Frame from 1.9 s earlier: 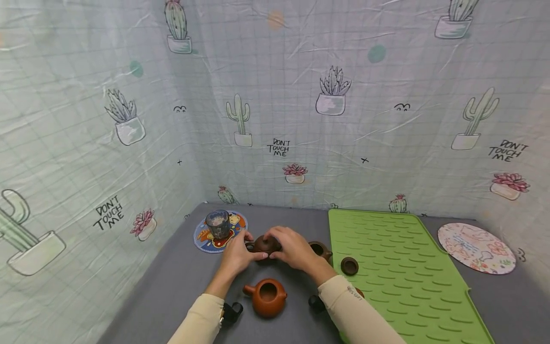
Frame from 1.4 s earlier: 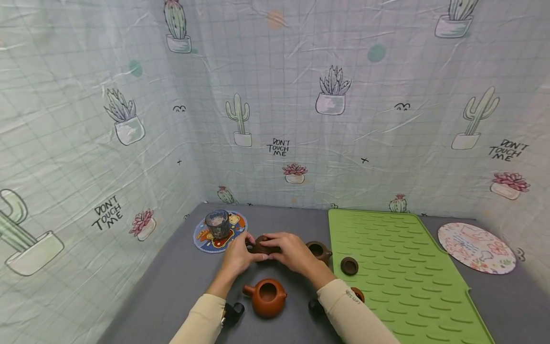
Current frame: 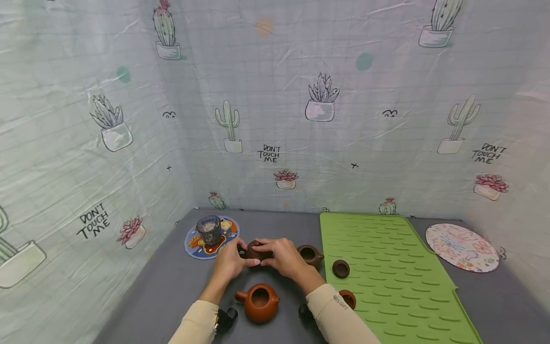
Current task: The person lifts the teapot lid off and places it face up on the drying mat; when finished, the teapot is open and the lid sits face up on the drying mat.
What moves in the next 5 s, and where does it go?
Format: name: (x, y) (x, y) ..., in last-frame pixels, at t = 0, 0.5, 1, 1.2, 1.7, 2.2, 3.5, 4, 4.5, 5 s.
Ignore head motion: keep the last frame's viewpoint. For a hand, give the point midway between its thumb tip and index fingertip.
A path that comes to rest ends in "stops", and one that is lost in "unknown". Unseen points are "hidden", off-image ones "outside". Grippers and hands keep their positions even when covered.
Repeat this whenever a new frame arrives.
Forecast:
dark brown teapot lid: (257, 247) (257, 248) (257, 247) (258, 246) (260, 244) (262, 241) (268, 232) (281, 224) (302, 215) (317, 211)
right hand: (255, 256) (254, 257) (255, 255) (256, 251) (258, 246) (259, 239) (266, 236) (280, 228) (303, 219) (318, 216)

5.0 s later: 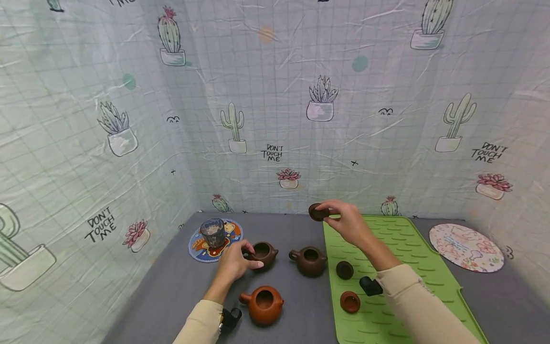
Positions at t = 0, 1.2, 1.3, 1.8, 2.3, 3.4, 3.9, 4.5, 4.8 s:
dark brown teapot lid: (319, 211) (341, 227) (341, 228) (340, 233) (340, 239) (340, 243) stops
right hand: (319, 216) (342, 230) (342, 231) (340, 236) (341, 241) stops

